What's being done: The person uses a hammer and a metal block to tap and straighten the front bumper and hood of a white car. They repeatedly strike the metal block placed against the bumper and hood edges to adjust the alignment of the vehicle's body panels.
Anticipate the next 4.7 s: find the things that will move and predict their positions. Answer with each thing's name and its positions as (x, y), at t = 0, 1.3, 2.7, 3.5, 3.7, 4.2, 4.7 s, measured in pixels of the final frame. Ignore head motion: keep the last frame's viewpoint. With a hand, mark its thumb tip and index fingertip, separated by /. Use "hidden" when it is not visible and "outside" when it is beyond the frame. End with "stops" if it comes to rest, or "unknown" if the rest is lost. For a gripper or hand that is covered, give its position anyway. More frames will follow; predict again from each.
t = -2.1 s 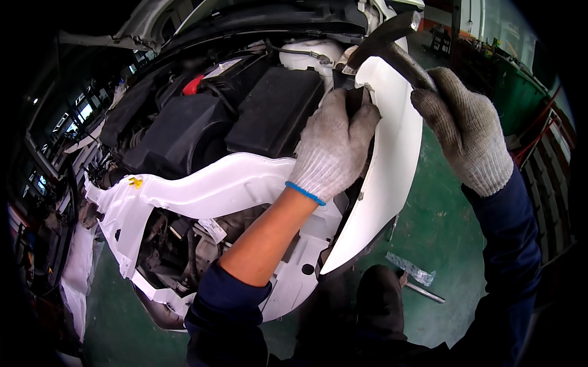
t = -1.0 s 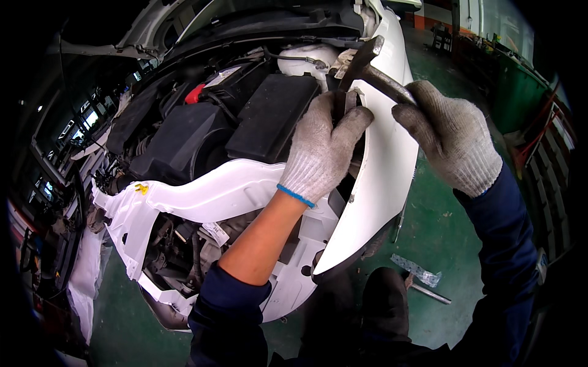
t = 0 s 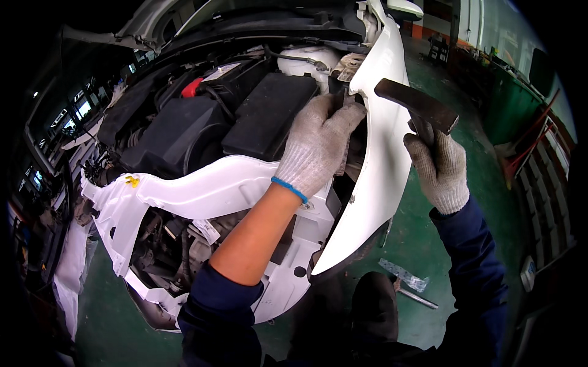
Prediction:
curved-head body hammer: (423, 124) (410, 116) (483, 165) (447, 161) (421, 134) (411, 135) (420, 177)
rusty rectangular metal block: (342, 115) (329, 137) (336, 171) (337, 185) (339, 184) (324, 208) (322, 221)
left hand: (358, 107)/(354, 111) (341, 100)/(349, 112) (340, 183)/(325, 168) (334, 182)/(330, 167) (345, 186)/(337, 165) (332, 177)/(335, 174) (335, 199)/(332, 189)
right hand: (408, 140)/(416, 126) (401, 143)/(401, 147) (466, 187)/(451, 169) (431, 182)/(423, 177) (416, 152)/(411, 152) (394, 158)/(394, 159) (406, 199)/(401, 193)

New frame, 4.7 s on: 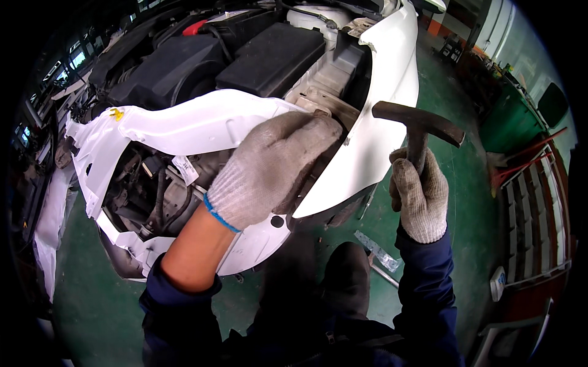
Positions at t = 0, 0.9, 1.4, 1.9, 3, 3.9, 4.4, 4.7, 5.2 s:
curved-head body hammer: (417, 143) (415, 180) (407, 194) (381, 214) (390, 230) (391, 259) (407, 189) (393, 173) (450, 187)
rusty rectangular metal block: (311, 165) (297, 155) (311, 137) (290, 157) (265, 180) (279, 177) (295, 148) (301, 141) (298, 143)
left hand: (329, 141)/(325, 135) (302, 95)/(310, 96) (300, 75)/(311, 74) (260, 98)/(283, 105) (213, 136)/(234, 129) (225, 134)/(251, 128) (243, 101)/(267, 106) (258, 93)/(277, 97) (253, 96)/(277, 96)
right hand: (401, 160)/(394, 156) (397, 194)/(388, 187) (387, 210)/(382, 197) (364, 230)/(364, 205) (360, 243)/(366, 219) (349, 259)/(357, 236) (385, 202)/(386, 191) (377, 194)/(378, 184) (422, 194)/(415, 183)

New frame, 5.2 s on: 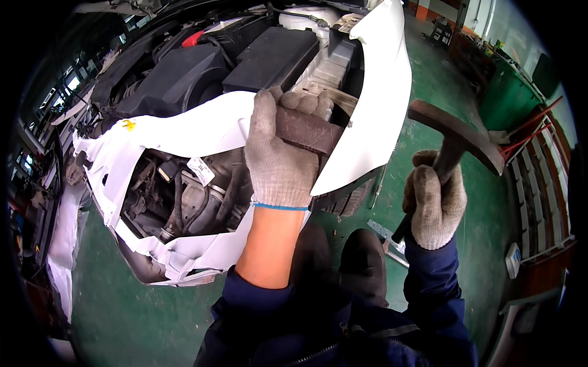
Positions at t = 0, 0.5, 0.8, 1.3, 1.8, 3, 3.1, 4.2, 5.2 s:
curved-head body hammer: (449, 156) (428, 155) (418, 169) (427, 166) (428, 177) (447, 149) (446, 145) (426, 120) (425, 122)
rusty rectangular metal block: (308, 131) (328, 107) (311, 136) (311, 137) (307, 124) (360, 97) (360, 96) (337, 77) (331, 79)
left hand: (263, 93)/(284, 92) (293, 68)/(307, 63) (285, 92)/(296, 94) (260, 100)/(280, 96) (263, 84)/(276, 79) (305, 33)/(324, 39) (297, 31)/(314, 35) (300, 47)/(313, 46) (287, 50)/(306, 49)
right hand: (425, 165)/(417, 157) (409, 169)/(404, 165) (395, 182)/(395, 173) (408, 183)/(409, 161) (412, 187)/(406, 180) (427, 158)/(423, 154) (426, 155)/(422, 152) (412, 131)/(405, 131) (404, 135)/(399, 137)

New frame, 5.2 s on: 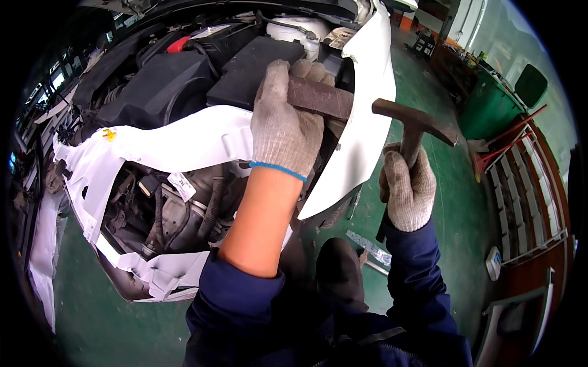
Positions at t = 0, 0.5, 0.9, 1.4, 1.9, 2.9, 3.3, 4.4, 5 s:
curved-head body hammer: (411, 143) (392, 122) (403, 117) (397, 98) (391, 140) (400, 159) (398, 172) (459, 194) (462, 194)
rusty rectangular metal block: (320, 98) (324, 96) (325, 96) (328, 93) (323, 103) (320, 107) (323, 106) (309, 138) (306, 142)
left hand: (277, 66)/(297, 65) (292, 59)/(308, 58) (295, 61)/(305, 58) (303, 59)/(311, 56) (290, 67)/(307, 64) (295, 69)/(307, 67) (302, 70)/(312, 67) (277, 102)/(295, 99) (275, 103)/(296, 98)
right hand: (389, 156)/(384, 157) (377, 137)/(373, 141) (386, 131)/(382, 135) (382, 110)/(382, 118) (376, 155)/(373, 155) (384, 172)/(382, 168) (378, 179)/(376, 169) (436, 198)/(427, 180) (446, 197)/(433, 172)

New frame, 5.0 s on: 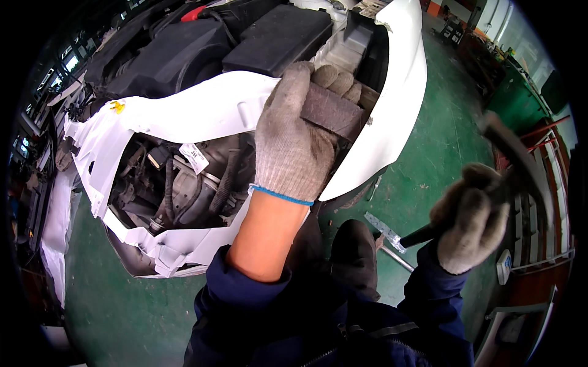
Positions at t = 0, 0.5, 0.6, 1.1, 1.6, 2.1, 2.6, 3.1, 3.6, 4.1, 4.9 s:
curved-head body hammer: (498, 191) (468, 167) (495, 176) (474, 188) (449, 187) (456, 207) (431, 158) (485, 132) (492, 137) (494, 147) (441, 88)
rusty rectangular metal block: (333, 112) (336, 112) (335, 110) (333, 119) (331, 121) (328, 125) (341, 88) (332, 84) (335, 89) (337, 91) (345, 94)
left hand: (298, 67)/(322, 63) (305, 65)/(328, 66) (304, 64)/(324, 63) (311, 69)/(334, 70) (311, 73)/(329, 69) (309, 74)/(334, 81) (326, 38)/(341, 51) (296, 36)/(319, 43) (301, 40)/(318, 47) (305, 46)/(324, 51) (317, 45)/(331, 46)
right hand: (482, 192)/(470, 162) (448, 170)/(444, 155) (469, 172)/(461, 159) (458, 193)/(451, 172) (430, 197)/(427, 180) (406, 212)/(414, 187) (421, 169)/(416, 150) (465, 135)/(457, 116) (472, 140)/(464, 119) (468, 142)/(463, 126) (413, 92)/(411, 91)

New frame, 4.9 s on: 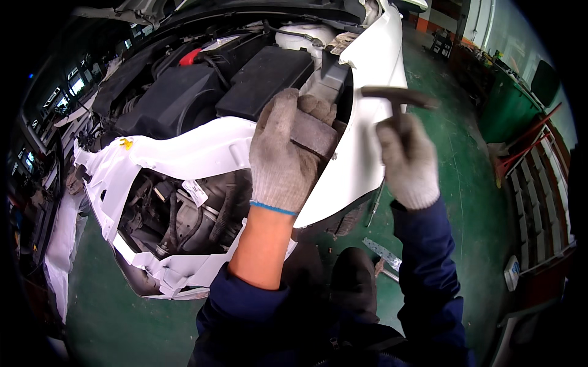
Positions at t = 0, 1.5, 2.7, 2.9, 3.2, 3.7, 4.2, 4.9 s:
curved-head body hammer: (398, 115) hidden (376, 323) stops
rusty rectangular metal block: (314, 134) (299, 147) (382, 252) (422, 293) (434, 301) (414, 339) (346, 348) (308, 359)
left hand: (285, 94)/(300, 91) (288, 114)/(293, 104) (402, 93)/(386, 55) (340, 148)/(361, 109) (302, 205)/(337, 154) (326, 120)/(347, 108) (284, 258)/(322, 218) (358, 174)/(346, 172)
right hand: (379, 121)/(380, 120) (372, 316)/(376, 319) (350, 281)/(357, 240) (399, 322)/(400, 290) (417, 330)/(415, 301) (393, 359)/(396, 342) (315, 363)/(327, 351) outside/(295, 362)

